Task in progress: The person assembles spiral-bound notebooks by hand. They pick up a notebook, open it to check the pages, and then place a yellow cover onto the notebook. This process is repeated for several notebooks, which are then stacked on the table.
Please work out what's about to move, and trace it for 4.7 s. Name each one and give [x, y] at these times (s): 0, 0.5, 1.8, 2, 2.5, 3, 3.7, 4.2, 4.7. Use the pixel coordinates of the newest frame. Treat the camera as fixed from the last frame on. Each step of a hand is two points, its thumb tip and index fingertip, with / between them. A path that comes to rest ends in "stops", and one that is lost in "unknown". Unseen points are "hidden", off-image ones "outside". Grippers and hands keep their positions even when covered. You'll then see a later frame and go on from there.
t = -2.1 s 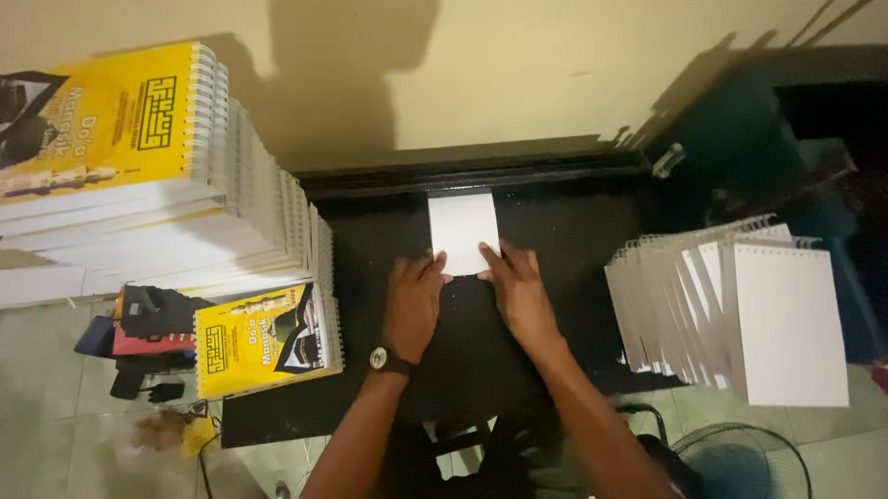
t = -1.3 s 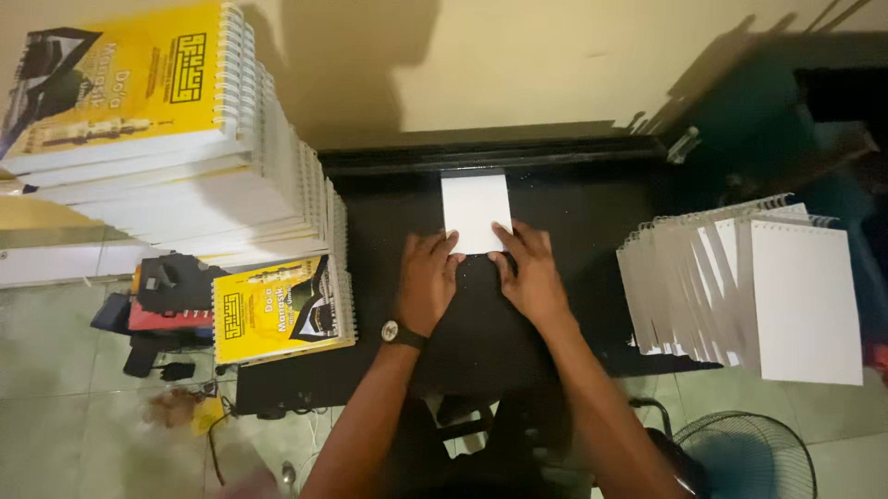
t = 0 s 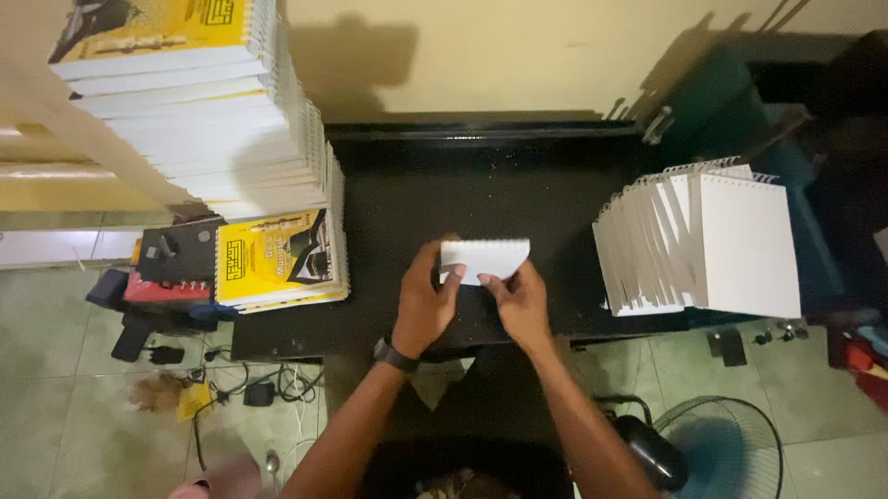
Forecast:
spiral notebook with yellow cover: [484, 259] [447, 296] [436, 370] [457, 392] [419, 374] [431, 387] [422, 387] [419, 394] [418, 394]
left hand: [465, 270]/[454, 243] [466, 314]/[426, 231] [419, 378]/[486, 349] [415, 420]/[500, 417] [387, 378]/[473, 355] [417, 402]/[486, 395] [415, 400]/[462, 410] [386, 417]/[461, 413] [380, 415]/[466, 407]
right hand: [485, 286]/[495, 261] [472, 377]/[472, 330] [588, 329]/[587, 332] [542, 251]/[564, 246] [540, 354]/[551, 304] [480, 369]/[472, 346] [482, 361]/[461, 350] [479, 388]/[465, 365] [479, 378]/[469, 374]

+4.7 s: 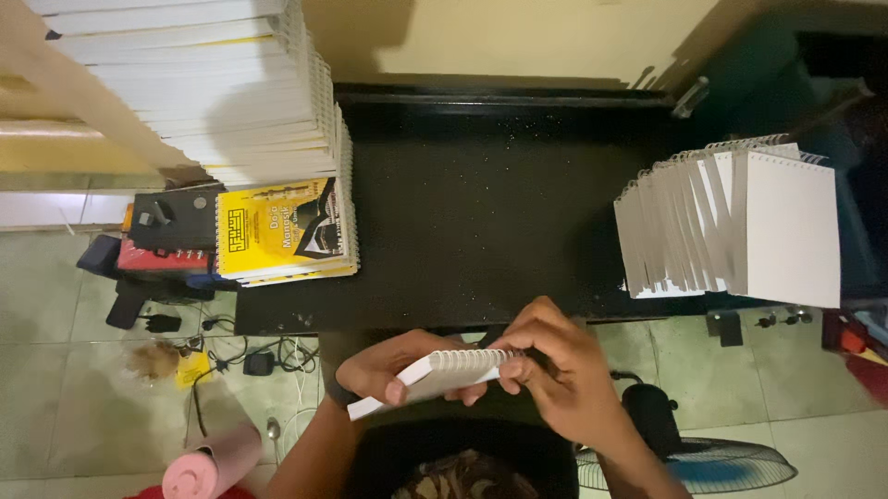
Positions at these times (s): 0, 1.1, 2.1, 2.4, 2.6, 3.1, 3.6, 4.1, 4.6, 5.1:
spiral notebook with yellow cover: [438, 378] [440, 331] [461, 396] [448, 380] [442, 383] [445, 388] [505, 290] [476, 244] [368, 243] [269, 220]
left hand: [402, 402]/[487, 392] [419, 316]/[490, 305] [412, 408]/[511, 405] [400, 388]/[508, 386] [392, 376]/[464, 363] [391, 385]/[509, 393] [465, 317]/[426, 231] [454, 271]/[446, 250] [355, 303]/[276, 280] [282, 284]/[197, 237]
right hand: [504, 364]/[491, 358] [433, 416]/[459, 366] [526, 231]/[540, 241] [520, 321]/[511, 332] [511, 349]/[512, 298] [552, 368]/[530, 331] [542, 292]/[537, 277] [480, 278]/[490, 257] [429, 250]/[449, 214] [320, 247]/[344, 210]

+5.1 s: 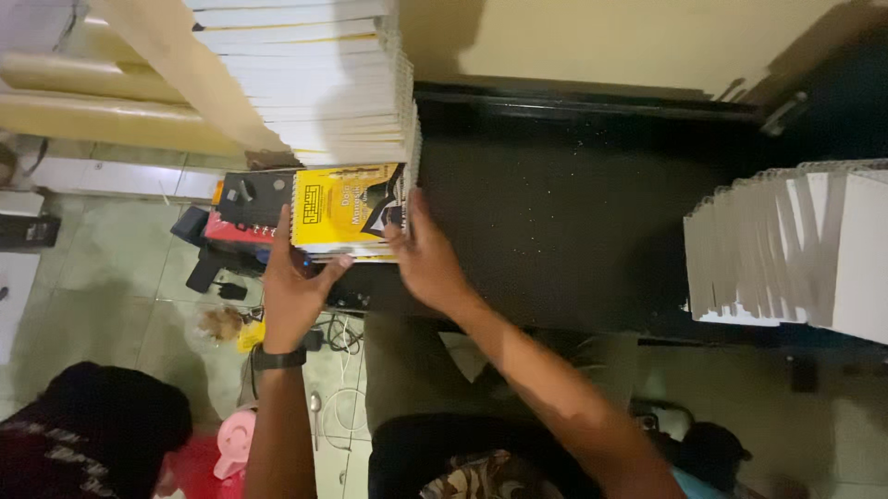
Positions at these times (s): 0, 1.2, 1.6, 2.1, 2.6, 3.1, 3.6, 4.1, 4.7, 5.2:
spiral notebook with yellow cover: [866, 254] [866, 254] [866, 254] [883, 296] [563, 320] [538, 361] [537, 361] [525, 392] [553, 314] [544, 269]
left hand: [352, 263]/[285, 213] [357, 266]/[300, 225] [350, 275]/[303, 237] [350, 305]/[319, 317] [528, 309]/[532, 323] [509, 340]/[523, 345] [505, 343]/[522, 344] [501, 350]/[522, 342] [520, 344]/[518, 337] [514, 339]/[487, 358]
right hand: [389, 233]/[412, 201] [399, 277]/[419, 217] [489, 301]/[526, 231] [861, 398]/[855, 305] [549, 407]/[541, 350] [563, 326]/[544, 309] [556, 337]/[541, 326] [581, 376]/[542, 354] [570, 291]/[569, 267] [548, 238]/[556, 203]

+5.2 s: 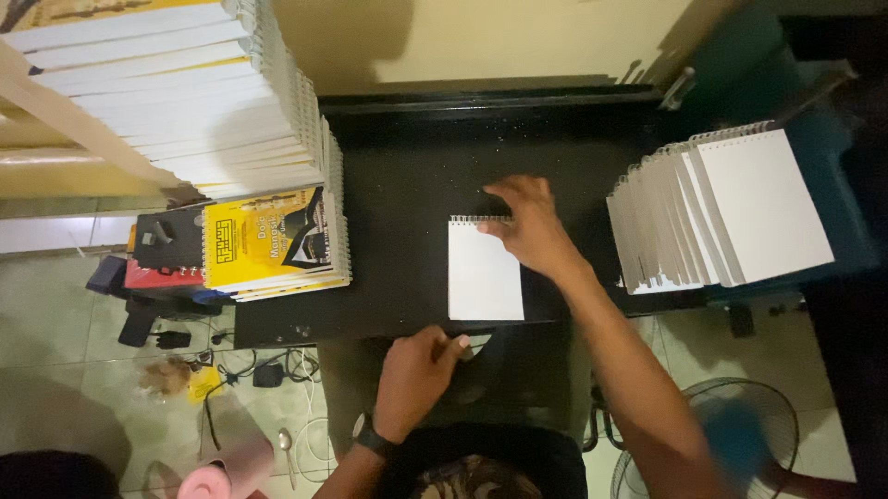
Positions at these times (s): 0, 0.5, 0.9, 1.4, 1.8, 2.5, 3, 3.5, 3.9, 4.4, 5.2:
spiral notebook with yellow cover: [484, 269] [481, 266] [481, 267] [477, 159] [478, 158] [478, 156] [477, 157] [477, 158] [478, 160] [482, 179] [473, 245]
left hand: [464, 345]/[439, 369] [456, 236]/[462, 231] [454, 239]/[456, 234] [473, 221]/[456, 184] [469, 204]/[460, 180] [469, 204]/[458, 181] [470, 204]/[458, 178] [470, 207]/[458, 181] [473, 202]/[462, 175] [468, 237]/[453, 199] [517, 265]/[424, 207]
right hand: [482, 238]/[485, 202] [495, 329]/[491, 298] [495, 327]/[489, 295] [493, 210]/[489, 189] [494, 203]/[499, 178] [493, 203]/[498, 179] [496, 202]/[498, 179] [493, 200]/[499, 176] [491, 195]/[507, 169] [498, 205]/[519, 174] [495, 246]/[498, 216]

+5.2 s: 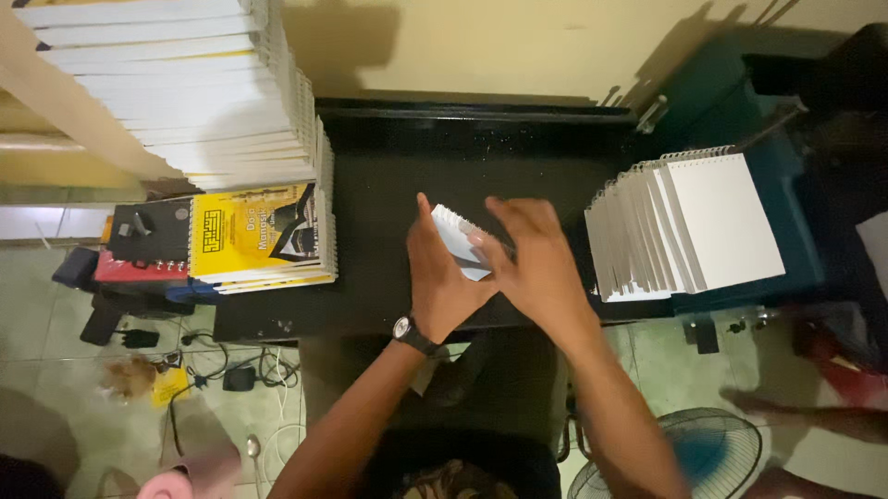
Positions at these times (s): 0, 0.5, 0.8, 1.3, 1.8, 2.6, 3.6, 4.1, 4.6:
spiral notebook with yellow cover: [462, 245] [452, 251] [453, 255] [454, 263] [454, 266] [455, 261] [461, 268] [464, 270] [447, 273]
left hand: [503, 268]/[417, 207] [489, 264]/[409, 214] [496, 278]/[417, 215] [501, 281]/[426, 223] [503, 287]/[425, 226] [498, 289]/[422, 219] [495, 288]/[431, 223] [498, 290]/[440, 224] [486, 297]/[399, 213]
right hand: [484, 247]/[487, 219] [474, 246]/[474, 235] [468, 244]/[463, 224] [468, 252]/[468, 245] [470, 259]/[480, 248] [477, 263]/[489, 252] [492, 275]/[507, 269] [473, 275]/[499, 255] [507, 304]/[504, 253]

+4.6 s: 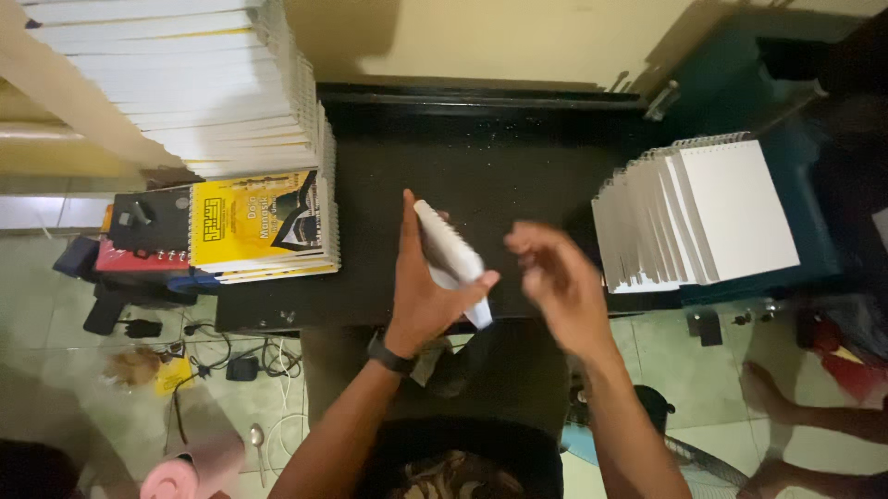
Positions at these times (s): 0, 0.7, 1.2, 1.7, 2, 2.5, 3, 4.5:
spiral notebook with yellow cover: [452, 261] [444, 316] [476, 381] [444, 359] [498, 268] [474, 246] [441, 278] [257, 216]
left hand: [492, 286]/[403, 198] [436, 297]/[474, 251] [449, 395]/[544, 395] [437, 363]/[485, 352] [447, 286]/[428, 239] [449, 258]/[444, 237] [411, 303]/[411, 279] [258, 266]/[185, 206]
right hand: [514, 292]/[511, 240] [520, 351]/[533, 346] [511, 248]/[515, 249] [482, 358]/[480, 333] [526, 280]/[520, 259] [470, 271]/[483, 237] [474, 273]/[485, 230] [343, 271]/[360, 205]

